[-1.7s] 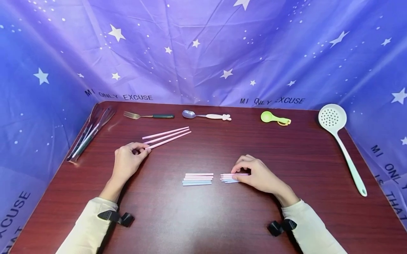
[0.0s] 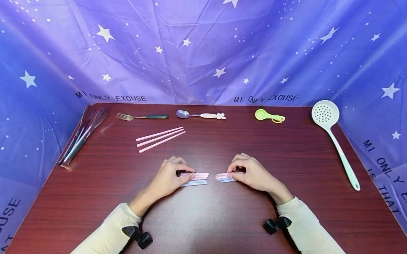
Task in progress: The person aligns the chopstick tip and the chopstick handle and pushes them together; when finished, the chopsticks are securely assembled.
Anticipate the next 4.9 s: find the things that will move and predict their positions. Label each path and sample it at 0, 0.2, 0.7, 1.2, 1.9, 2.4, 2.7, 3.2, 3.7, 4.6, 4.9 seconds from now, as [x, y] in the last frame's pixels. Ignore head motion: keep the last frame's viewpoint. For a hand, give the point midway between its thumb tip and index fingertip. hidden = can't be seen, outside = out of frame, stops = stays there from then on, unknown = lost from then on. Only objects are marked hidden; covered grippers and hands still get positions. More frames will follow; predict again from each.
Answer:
pink chopstick handle: [195, 174] [194, 174] [194, 174] [194, 167] [199, 163] [200, 164] stops
pink chopstick tip: [231, 174] [231, 174] [231, 174] [232, 171] [234, 165] [232, 165] stops
left hand: [198, 176] [198, 177] [197, 176] [197, 169] [202, 165] [203, 165] [203, 166] [204, 167] stops
right hand: [231, 176] [230, 176] [231, 176] [232, 174] [235, 167] [232, 168] [231, 169] [231, 169] [229, 168] stops

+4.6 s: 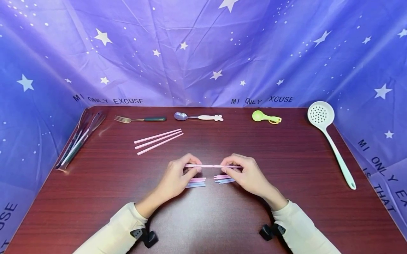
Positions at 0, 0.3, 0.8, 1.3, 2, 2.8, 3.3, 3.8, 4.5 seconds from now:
pink chopstick handle: [200, 166] [200, 167] [201, 168] [201, 168] [201, 169] [199, 169] [184, 168] [151, 155] [148, 153]
pink chopstick tip: [228, 167] [227, 166] [227, 168] [227, 168] [226, 168] [225, 169] [214, 167] [177, 147] [172, 143]
left hand: [203, 168] [204, 170] [205, 171] [205, 171] [205, 171] [203, 172] [181, 171] [145, 159] [143, 156]
right hand: [224, 169] [224, 169] [224, 171] [224, 171] [222, 172] [223, 173] [224, 170] [227, 173] [227, 177]

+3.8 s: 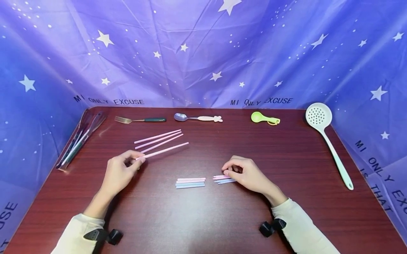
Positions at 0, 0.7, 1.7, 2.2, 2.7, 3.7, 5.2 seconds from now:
left hand: [145, 159] [143, 156] [147, 156] [164, 162] [195, 177] [196, 182] [200, 176]

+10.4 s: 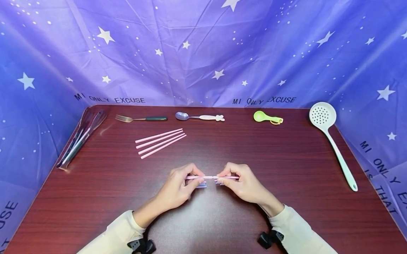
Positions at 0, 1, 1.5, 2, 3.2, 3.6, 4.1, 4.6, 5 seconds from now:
pink chopstick handle: [200, 177] [201, 179] [197, 176] [186, 176] [158, 157] stops
pink chopstick tip: [226, 177] [226, 178] [227, 175] [217, 173] [180, 146] stops
left hand: [207, 181] [208, 182] [200, 180] [181, 179] [150, 162] [151, 162] [152, 160] [190, 172] [200, 184]

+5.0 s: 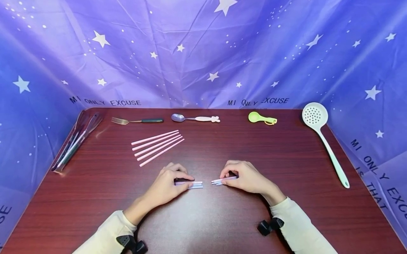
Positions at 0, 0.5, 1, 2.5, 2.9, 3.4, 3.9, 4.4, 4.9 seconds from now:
pink chopstick handle: [189, 183] [189, 181] [189, 179] [194, 170] [195, 170] [198, 171] stops
pink chopstick tip: [225, 179] [225, 177] [226, 176] [223, 171] stops
left hand: [196, 184] [196, 186] [195, 183] [199, 175] [199, 175] [201, 176] [202, 178] stops

